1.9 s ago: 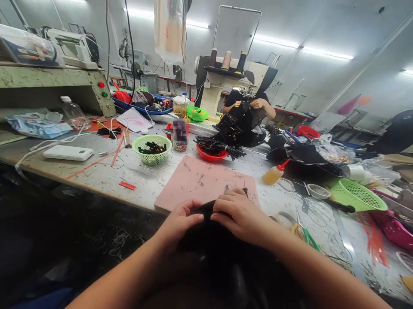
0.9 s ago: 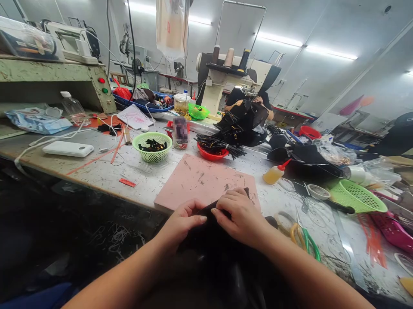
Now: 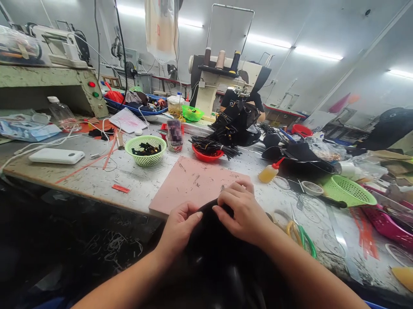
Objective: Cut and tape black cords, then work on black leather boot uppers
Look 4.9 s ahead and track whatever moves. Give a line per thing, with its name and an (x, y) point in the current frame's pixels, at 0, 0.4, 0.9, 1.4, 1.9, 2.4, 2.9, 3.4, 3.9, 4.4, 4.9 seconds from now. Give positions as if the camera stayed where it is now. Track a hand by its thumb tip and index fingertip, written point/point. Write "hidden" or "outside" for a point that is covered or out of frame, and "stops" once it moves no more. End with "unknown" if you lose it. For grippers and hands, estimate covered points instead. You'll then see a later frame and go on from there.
black leather boot upper: (218, 261) (219, 260) (219, 260) (218, 261) (221, 258) (221, 263) (226, 260) (217, 258) (222, 249) (224, 247) (223, 240)
left hand: (207, 211)/(201, 216) (210, 214)/(204, 217) (211, 213)/(202, 215) (212, 214)/(202, 216) (213, 214)/(201, 216) (215, 216)/(211, 213) (220, 216)/(230, 211) (223, 214)/(227, 212) (222, 209)/(224, 205) (220, 212)/(226, 203) (222, 199)/(222, 200)
right hand: (215, 207)/(221, 211) (216, 203)/(221, 209) (217, 210)/(220, 216) (216, 206)/(220, 211) (225, 206)/(226, 207) (222, 204)/(224, 208) (232, 201)/(226, 202) (228, 204)/(223, 208) (229, 193)/(225, 189) (225, 189)/(224, 194) (226, 189)/(221, 191)

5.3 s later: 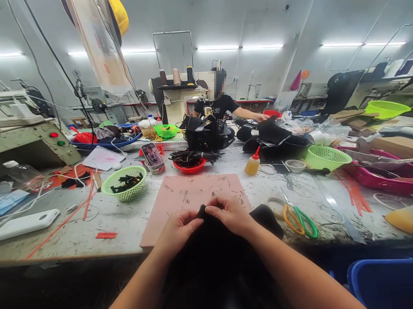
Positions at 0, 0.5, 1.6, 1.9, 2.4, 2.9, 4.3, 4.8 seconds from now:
black leather boot upper: (216, 264) (215, 263) (215, 262) (216, 266) (212, 273) (227, 272) (195, 260) (206, 244)
left hand: (206, 219)/(208, 219) (206, 218)/(207, 219) (206, 218)/(206, 223) (204, 216)/(204, 225) (193, 241)/(199, 239) (183, 275)/(194, 250) unknown
right hand: (205, 208)/(206, 212) (203, 211)/(203, 209) (204, 210)/(207, 211) (202, 211)/(205, 214) (199, 210)/(202, 214) (247, 197)/(262, 208) (209, 278)/(213, 271) (205, 274)/(214, 263)

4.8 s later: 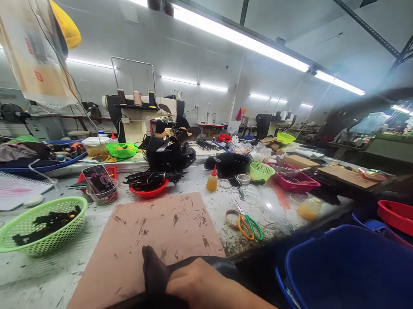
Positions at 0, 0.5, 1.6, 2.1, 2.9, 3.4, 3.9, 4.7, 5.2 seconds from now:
black leather boot upper: (165, 290) outside outside outside outside outside outside outside outside
right hand: outside outside (165, 286)/(172, 302) (165, 284)/(173, 289) (169, 286)/(176, 282) (175, 272)/(178, 269) (170, 279)/(171, 273) (176, 264)/(180, 264) (173, 268)/(179, 266)

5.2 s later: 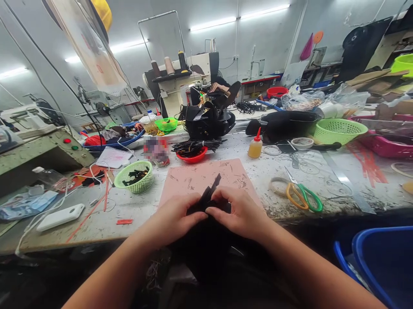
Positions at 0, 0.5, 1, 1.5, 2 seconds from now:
left hand: (205, 216)/(206, 214) (206, 216)/(212, 208) (208, 211)/(209, 210) (209, 211)/(210, 210) (211, 218)/(214, 212)
right hand: (210, 209)/(215, 208) (213, 202)/(217, 205) (215, 202)/(221, 207) (214, 201)/(219, 205) (217, 205)/(211, 199)

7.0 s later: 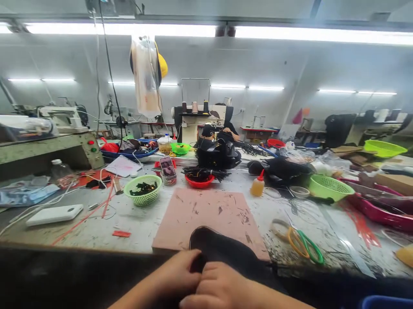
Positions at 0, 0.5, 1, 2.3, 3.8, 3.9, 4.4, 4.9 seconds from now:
black leather boot upper: (223, 259) (233, 275) (213, 257) (212, 280) (215, 283) (215, 283) (214, 280) (208, 282)
left hand: (206, 274)/(211, 258) (209, 290)/(218, 291) (203, 216)/(209, 221) (202, 234)/(209, 247) (205, 240)/(218, 238) (206, 241)/(219, 237) (205, 251)/(220, 234) (197, 258)/(212, 235)
right hand: (191, 303)/(181, 301) (250, 261)/(237, 247) (227, 246)/(223, 245) (213, 248)/(214, 258) (219, 253)/(209, 259) (219, 253)/(208, 259) (220, 253)/(205, 254) (217, 265)/(198, 249)

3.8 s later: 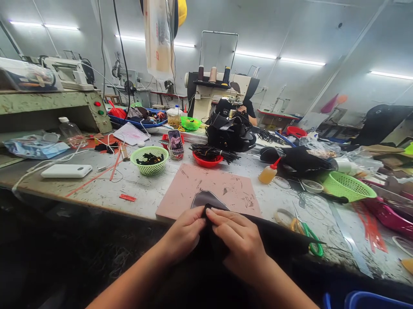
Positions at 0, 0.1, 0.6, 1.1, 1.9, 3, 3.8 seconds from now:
black leather boot upper: (216, 262) (216, 262) (216, 260) (210, 260) (211, 274) (206, 276) (205, 269)
left hand: (210, 219)/(223, 219) (210, 220)/(224, 218) (209, 229)/(226, 216) (200, 235)/(218, 216) (192, 295)/(224, 250) (195, 262)/(200, 249) (194, 237)/(194, 228)
right hand: (223, 234)/(212, 238) (223, 234)/(211, 238) (224, 235)/(209, 234) (219, 245)/(201, 227) (227, 256)/(198, 273) (211, 258)/(208, 265) (209, 243)/(212, 243)

